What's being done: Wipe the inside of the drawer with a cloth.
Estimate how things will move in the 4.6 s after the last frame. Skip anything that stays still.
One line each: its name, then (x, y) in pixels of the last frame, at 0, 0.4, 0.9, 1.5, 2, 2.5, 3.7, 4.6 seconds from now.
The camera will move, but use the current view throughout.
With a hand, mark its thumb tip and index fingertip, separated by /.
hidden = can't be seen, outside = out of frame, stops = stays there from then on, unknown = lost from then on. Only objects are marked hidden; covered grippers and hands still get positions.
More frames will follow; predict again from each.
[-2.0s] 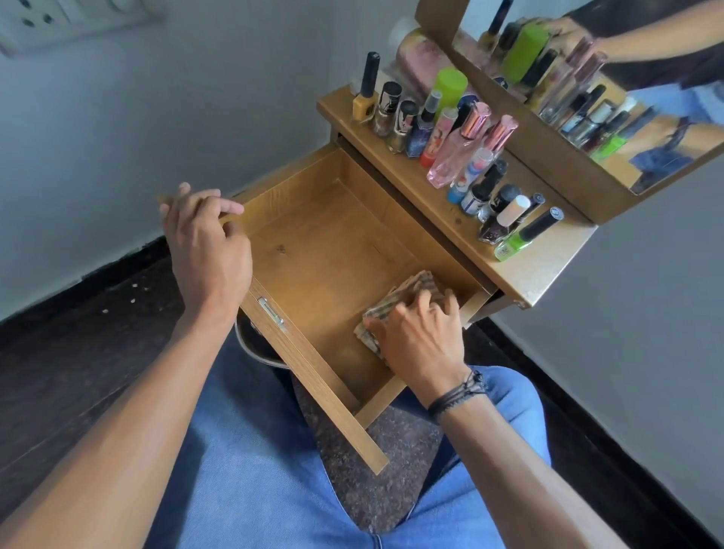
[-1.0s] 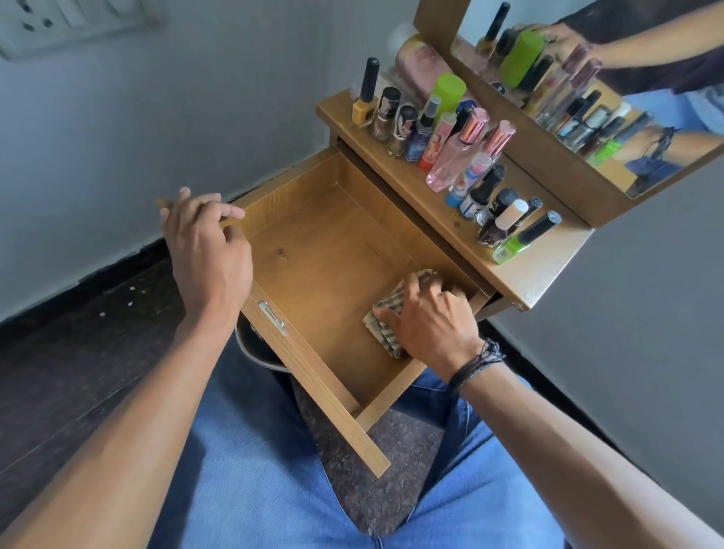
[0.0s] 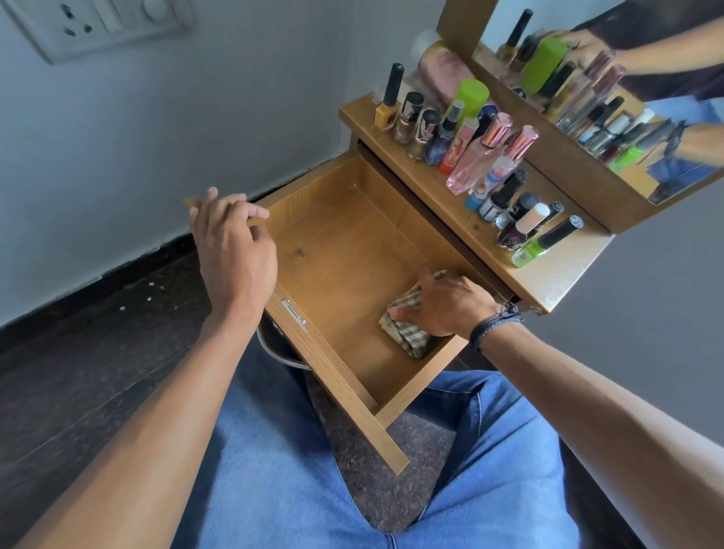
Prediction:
checkered cloth: (412, 317) (409, 319) (372, 340) (412, 315) (410, 296) (418, 314) (390, 275) (325, 238)
right hand: (393, 310)/(420, 278) (378, 309)/(416, 274) (340, 346)/(385, 297) (405, 300)/(430, 287) (380, 316)/(404, 274) (401, 303)/(424, 288) (376, 299)/(388, 264) (309, 271)/(320, 224)

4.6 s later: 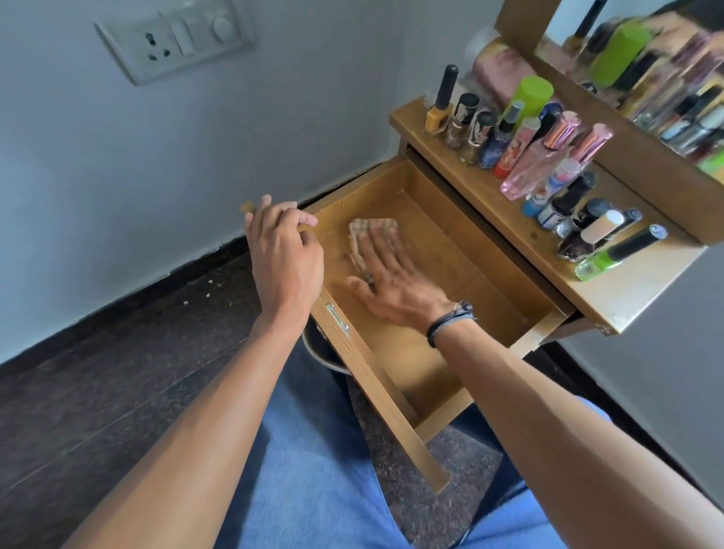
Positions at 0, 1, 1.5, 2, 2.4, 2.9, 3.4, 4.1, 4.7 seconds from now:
checkered cloth: (371, 243) (345, 276) (347, 278) (384, 221) (392, 218) (448, 278) (444, 301) (460, 297) (366, 261)
right hand: (354, 277)/(366, 229) (352, 314)/(333, 280) (357, 313)/(336, 280) (387, 239)/(376, 209) (400, 236)/(390, 201) (455, 291)/(437, 251) (430, 324)/(438, 297) (458, 307)/(456, 277) (367, 293)/(358, 255)

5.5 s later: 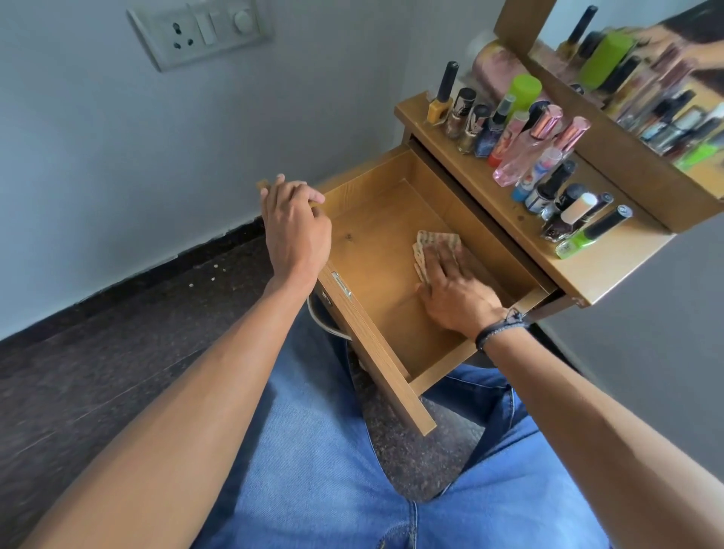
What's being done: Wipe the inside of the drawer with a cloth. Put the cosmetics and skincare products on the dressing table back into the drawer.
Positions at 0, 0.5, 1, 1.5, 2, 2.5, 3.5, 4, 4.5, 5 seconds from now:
checkered cloth: (437, 254) (396, 291) (406, 284) (470, 269) (488, 307) (618, 334) (603, 202) (613, 210) (623, 218) (623, 218)
left hand: (304, 209)/(319, 198) (305, 210)/(320, 198) (306, 209)/(318, 198) (404, 226)/(411, 206) (473, 285)/(467, 251) (461, 287)/(465, 269) (444, 303)/(456, 298) (437, 305)/(443, 305) (445, 306)/(438, 296) (446, 306)/(439, 298)
right hand: (419, 280)/(429, 245) (406, 324)/(390, 280) (416, 307)/(421, 280) (504, 249)/(464, 257) (507, 355)/(477, 309) (633, 360)/(622, 325) (619, 258)/(628, 199) (653, 267)/(627, 210) (654, 279)/(634, 265) (623, 265)/(613, 266)

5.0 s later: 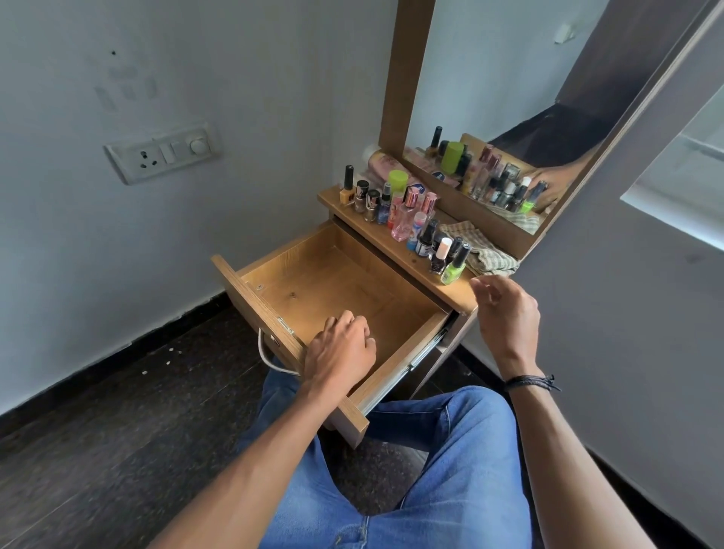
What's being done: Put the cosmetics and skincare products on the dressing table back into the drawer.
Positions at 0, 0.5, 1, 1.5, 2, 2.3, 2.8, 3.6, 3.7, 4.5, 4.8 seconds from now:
pink perfume bottle: (404, 217) (404, 217) (405, 215) (406, 213) (382, 224) (357, 284) (352, 327) (351, 358) (350, 363) (354, 377) (355, 377)
left hand: (371, 333)/(366, 329) (374, 285)/(371, 270) (402, 226)/(393, 218) (406, 221)/(397, 213) (382, 228)/(375, 223) (355, 287)/(348, 284) (356, 328)/(346, 321) (324, 345)/(348, 354) (322, 343)/(350, 353) (332, 353)/(352, 374) (339, 356)/(354, 374)
right hand: (478, 281)/(475, 284) (465, 301)/(461, 301) (466, 302)/(462, 303) (466, 302)/(463, 302) (467, 303)/(464, 304) (470, 300)/(461, 301) (382, 323)/(377, 311) (360, 354)/(356, 342) (363, 356)/(355, 350) (365, 363)/(358, 365) (368, 359)/(360, 364)

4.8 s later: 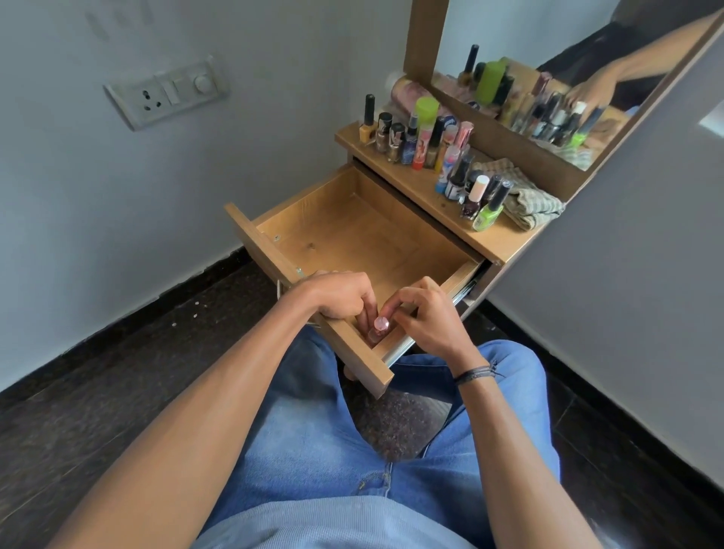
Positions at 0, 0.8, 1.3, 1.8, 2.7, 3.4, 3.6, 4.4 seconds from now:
green nail polish bottle: (490, 211) (491, 209) (400, 250) (313, 246) (279, 232) stops
dark nail polish with black cap: (490, 191) (490, 191) (490, 191) (490, 191) (490, 191) (490, 191) (489, 191) (482, 205)
left hand: (361, 308)/(377, 326) (362, 287)/(375, 283) (327, 247)/(337, 247) (267, 222)/(250, 186) (255, 225)/(230, 195) (270, 222)/(240, 186) (325, 218)/(299, 172) (465, 220)/(463, 203)
right hand: (392, 312)/(383, 316) (470, 221)/(501, 199) (385, 265)/(399, 247) (305, 264)/(310, 245) (291, 243)/(292, 233) (407, 211)/(408, 211) (484, 202)/(497, 192) (489, 214)/(487, 193)

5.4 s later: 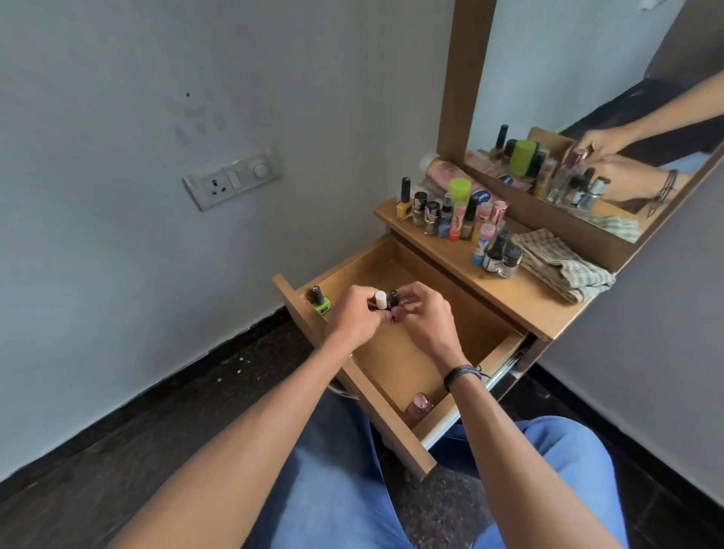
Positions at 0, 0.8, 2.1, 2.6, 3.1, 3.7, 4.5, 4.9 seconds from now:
dark nail polish with white cap: (379, 303) hidden (335, 289) (335, 290) (335, 285) (331, 283) (332, 287) hidden
dark nail polish with black cap: (394, 302) (376, 311) (348, 304) (343, 302) stops
left hand: (391, 312)/(388, 304) (336, 289)/(339, 281) (341, 287)/(327, 285) (331, 274)/(327, 281) (331, 273)/(328, 278) (329, 271)/(325, 280) (327, 267)/(325, 279) (348, 262)/(347, 264)
right hand: (398, 311)/(394, 299) (390, 319)/(380, 302) (360, 312)/(356, 306) (344, 314)/(345, 304) (343, 310)/(346, 294) (342, 311)/(339, 293) (366, 302)/(360, 282) (491, 271)/(489, 265)

